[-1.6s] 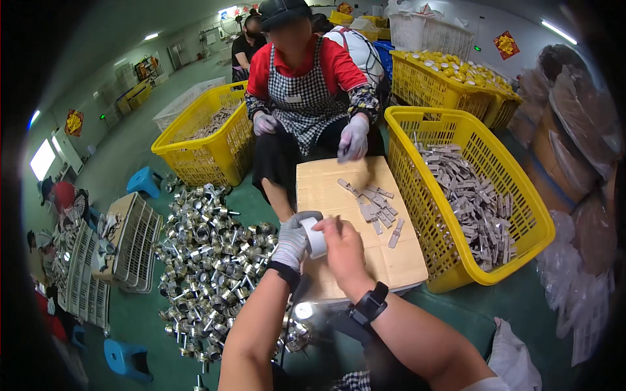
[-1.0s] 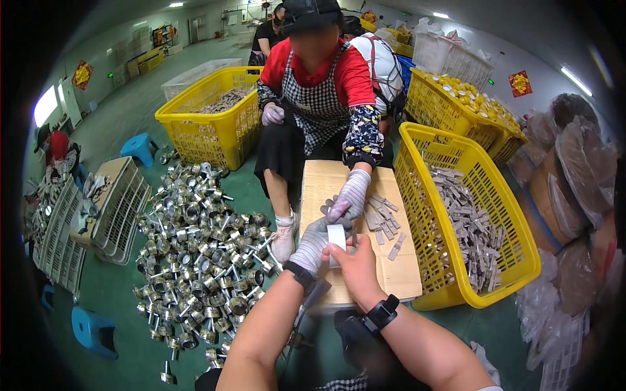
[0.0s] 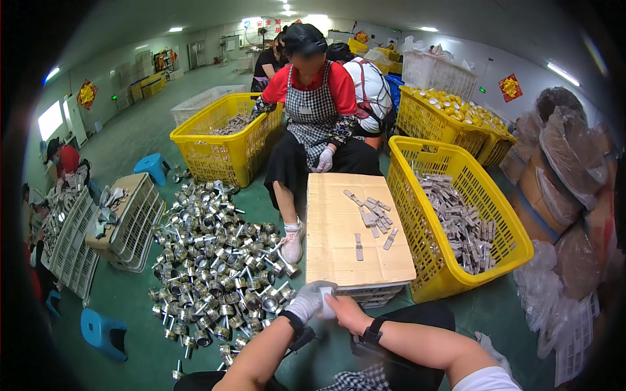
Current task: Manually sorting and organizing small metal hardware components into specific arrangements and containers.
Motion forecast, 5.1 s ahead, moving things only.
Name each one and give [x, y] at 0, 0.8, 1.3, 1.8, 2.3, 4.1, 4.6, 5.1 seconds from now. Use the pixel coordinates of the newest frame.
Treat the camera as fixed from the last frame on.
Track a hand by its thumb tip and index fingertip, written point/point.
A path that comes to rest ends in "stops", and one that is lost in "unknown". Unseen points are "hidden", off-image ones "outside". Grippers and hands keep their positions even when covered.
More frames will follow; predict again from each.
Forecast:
right hand: [327, 295]/[321, 306] [324, 298]/[321, 310] [316, 302]/[320, 314] [320, 320]/[328, 318] [307, 323]/[304, 313] [311, 327]/[309, 314] [317, 326]/[310, 316] [317, 325]/[309, 315]

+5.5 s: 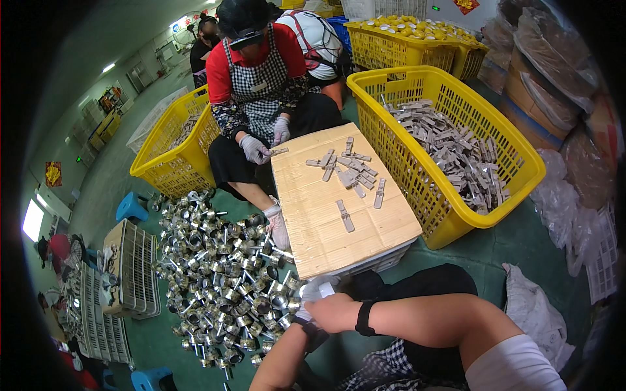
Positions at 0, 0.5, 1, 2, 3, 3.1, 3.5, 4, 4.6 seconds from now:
left hand: [329, 285]/[332, 280] [334, 290]/[337, 286] [327, 285]/[331, 279] [330, 302]/[330, 302] [328, 283]/[332, 280] [328, 283]/[332, 280] [329, 284]/[334, 280] stops

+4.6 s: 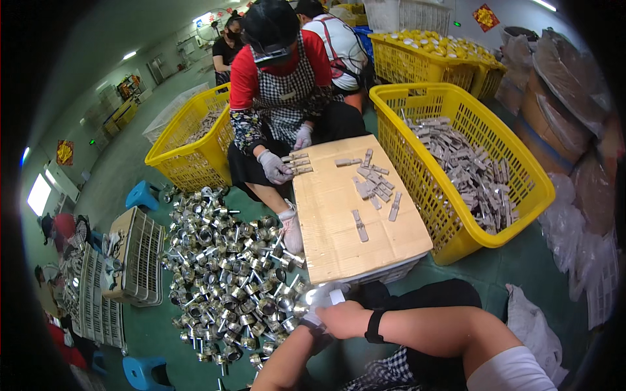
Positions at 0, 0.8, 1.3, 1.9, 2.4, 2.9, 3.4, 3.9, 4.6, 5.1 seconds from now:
left hand: [340, 295]/[343, 289] [337, 280]/[345, 279] [327, 285]/[335, 285] [344, 295]/[344, 287] [340, 289]/[342, 286] [337, 289]/[341, 287] [342, 292]/[347, 288] [341, 297]/[344, 293] [342, 301]/[345, 298] [343, 304]/[345, 301]

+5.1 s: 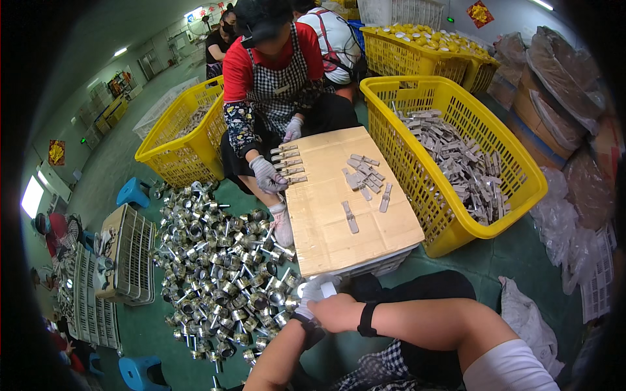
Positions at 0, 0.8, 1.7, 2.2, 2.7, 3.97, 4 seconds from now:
white tape roll: [329, 290] [333, 295] [327, 303] stops
left hand: [334, 299]/[337, 296] [336, 289]/[338, 286] [329, 289]/[333, 289] stops
right hand: [323, 321]/[318, 310] [313, 340]/[300, 328] outside [241, 390]/[248, 390] [236, 376]/[242, 373] [245, 388]/[240, 386] [246, 390]/[241, 387]

